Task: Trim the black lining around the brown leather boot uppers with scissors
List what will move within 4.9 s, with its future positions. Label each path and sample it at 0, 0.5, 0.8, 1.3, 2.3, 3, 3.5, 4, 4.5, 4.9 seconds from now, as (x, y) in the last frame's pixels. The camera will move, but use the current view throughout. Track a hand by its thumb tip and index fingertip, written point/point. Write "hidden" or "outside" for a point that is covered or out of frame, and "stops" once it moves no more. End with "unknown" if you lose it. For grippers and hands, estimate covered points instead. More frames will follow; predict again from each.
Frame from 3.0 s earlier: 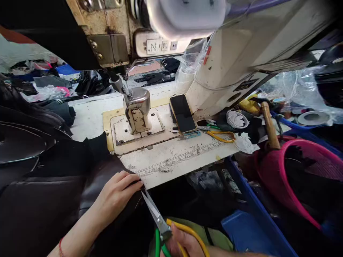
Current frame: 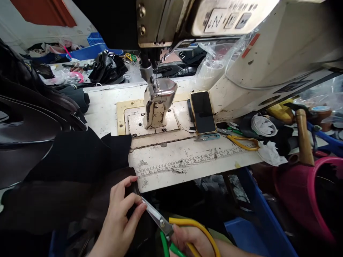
scissors with green and yellow handles: (169, 231) (164, 230) (158, 225) (153, 218) (150, 213) (141, 203) (170, 183) (161, 164) (178, 154) (181, 151)
brown leather boot upper with black lining: (83, 193) (84, 196) (80, 196) (73, 201) (72, 207) (69, 211) (87, 201) (85, 204) (109, 193) (116, 188)
left hand: (141, 200)/(142, 205) (142, 206)/(145, 210) (141, 209)/(140, 217) (137, 188)/(128, 189) (131, 187)/(132, 198) (129, 201)/(126, 210) (124, 174)/(125, 170) (119, 170)/(123, 174) (136, 159)/(141, 163) (138, 160)/(141, 164)
right hand: (174, 219)/outside (167, 221)/outside (161, 216)/outside (157, 207)/(153, 247) (156, 201)/(149, 244) (145, 189)/(138, 224) (168, 190)/(178, 186) (169, 162)/(169, 159) (188, 149)/(187, 148) (189, 149)/(189, 145)

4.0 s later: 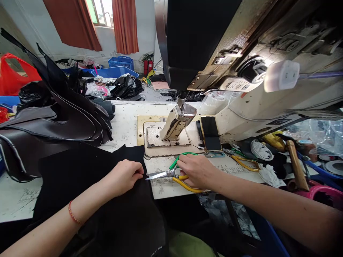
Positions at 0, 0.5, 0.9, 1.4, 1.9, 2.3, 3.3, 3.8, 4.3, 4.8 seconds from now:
scissors with green and yellow handles: (176, 173) (192, 165) (194, 163) (188, 163) (180, 168) (171, 172) (170, 187) (174, 180) (176, 177) (164, 179)
brown leather boot upper with black lining: (110, 201) (131, 193) (137, 190) (138, 189) (141, 192) (140, 192) (131, 212) (135, 206) (138, 202) (138, 202)
left hand: (140, 173)/(142, 178) (156, 165)/(159, 169) (158, 166)/(159, 171) (159, 167)/(161, 172) (163, 168)/(162, 171) (161, 166)/(160, 169) (142, 191)/(142, 192) (148, 179)/(146, 183) (150, 177)/(148, 180) (149, 173)/(146, 177)
right hand: (183, 172)/(184, 169) (202, 162)/(200, 160) (202, 161)/(201, 159) (196, 160)/(192, 158) (188, 167)/(187, 163) (177, 171)/(175, 167) (181, 187)/(176, 183) (186, 180)/(182, 175) (182, 178)/(183, 175) (175, 180)/(171, 174)

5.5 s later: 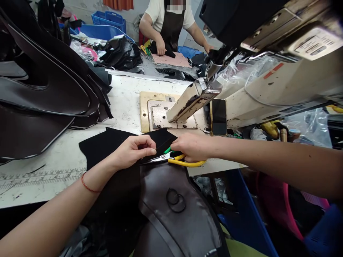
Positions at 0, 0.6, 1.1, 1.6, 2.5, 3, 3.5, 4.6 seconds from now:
scissors with green and yellow handles: (171, 156) (167, 157) (170, 150) (163, 171) (163, 160) (151, 162) (136, 163) (125, 153)
brown leather boot upper with black lining: (150, 184) (149, 183) (150, 184) (145, 187) (148, 185) (147, 186) (142, 186) (147, 180)
long strip of black lining: hidden hidden hidden (149, 130) (145, 133) (141, 129) (117, 123) (76, 104)
left hand: (158, 151)/(152, 153) (156, 147)/(150, 149) (156, 145)/(151, 147) (147, 139)/(142, 142) (146, 141)/(141, 142) (141, 133)/(137, 135) (119, 119)/(114, 123) (55, 97)/(49, 97)
right hand: (183, 154)/(179, 153) (179, 151)/(173, 151) (186, 141)/(181, 144) (173, 173)/(171, 170) (173, 160)/(170, 157) (161, 161)/(158, 155) (144, 163)/(144, 157) (139, 154)/(138, 151)

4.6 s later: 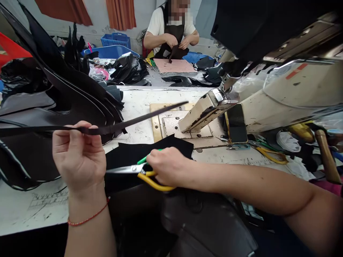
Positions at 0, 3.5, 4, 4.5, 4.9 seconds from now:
scissors with green and yellow handles: (141, 169) (206, 180) (212, 159) (166, 188) (157, 187)
brown leather boot upper with black lining: (169, 200) (169, 200) (169, 200) (169, 200) (158, 213)
right hand: (156, 170)/(154, 166) (217, 179)/(214, 177) (218, 166)/(225, 168) (175, 189)/(176, 187) (168, 179)/(166, 182)

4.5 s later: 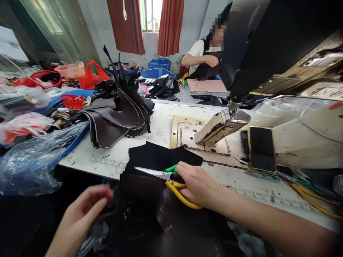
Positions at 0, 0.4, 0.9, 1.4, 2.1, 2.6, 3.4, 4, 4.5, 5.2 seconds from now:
scissors with green and yellow handles: (169, 178) (163, 174) (160, 173) (160, 172) (236, 160) (165, 116) (202, 221) (198, 212) (195, 212) (189, 214)
brown leather boot upper with black lining: (163, 196) (159, 191) (153, 190) (155, 191) (171, 184) (163, 163) (172, 155) (170, 154) (169, 154) (164, 158)
left hand: (110, 193)/(108, 185) (128, 177)/(133, 171) (129, 176)/(136, 171) (131, 174)/(139, 173) (123, 171)/(126, 163) (143, 159)/(138, 157) (157, 186)/(164, 183) (159, 185)/(164, 183) (161, 189)/(166, 185) (160, 198)/(167, 195)
right hand: (176, 181)/(178, 180) (173, 172)/(171, 173) (172, 173)/(168, 173) (174, 175)/(168, 174) (215, 168)/(219, 165) (182, 118)/(177, 117) (201, 210)/(214, 252) (196, 208)/(209, 237) (188, 209)/(205, 234) (184, 212)/(198, 241)

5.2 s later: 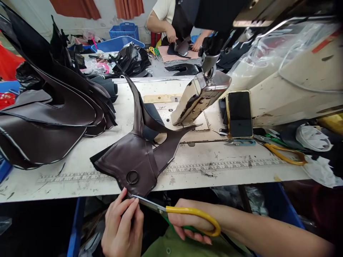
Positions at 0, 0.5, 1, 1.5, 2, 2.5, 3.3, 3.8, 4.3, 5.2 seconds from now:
scissors with green and yellow handles: (171, 213) (167, 217) (158, 217) (162, 228) (160, 228) (154, 210) (139, 218) (125, 220) (119, 217) (223, 129)
brown leather boot upper with black lining: (139, 151) (138, 151) (137, 150) (137, 157) (139, 161) (134, 158) (133, 158) (129, 160) (129, 161) (102, 162)
left hand: (137, 204)/(142, 202) (134, 210)/(140, 208) (132, 224)/(140, 223) (126, 206)/(128, 208) (130, 225)/(135, 233) (121, 249)/outside (104, 220)/(110, 223) (100, 231)/(102, 243) (79, 242)/(87, 255) unknown
right hand: (164, 216)/(184, 237) (166, 205)/(180, 243) (159, 205)/(166, 245) (158, 222)/(167, 256) (154, 216)/(168, 256) (146, 207)/(167, 232) (132, 212)/(150, 243) (123, 205)/(129, 248) (118, 198)/(121, 245) (177, 160)/(186, 150)

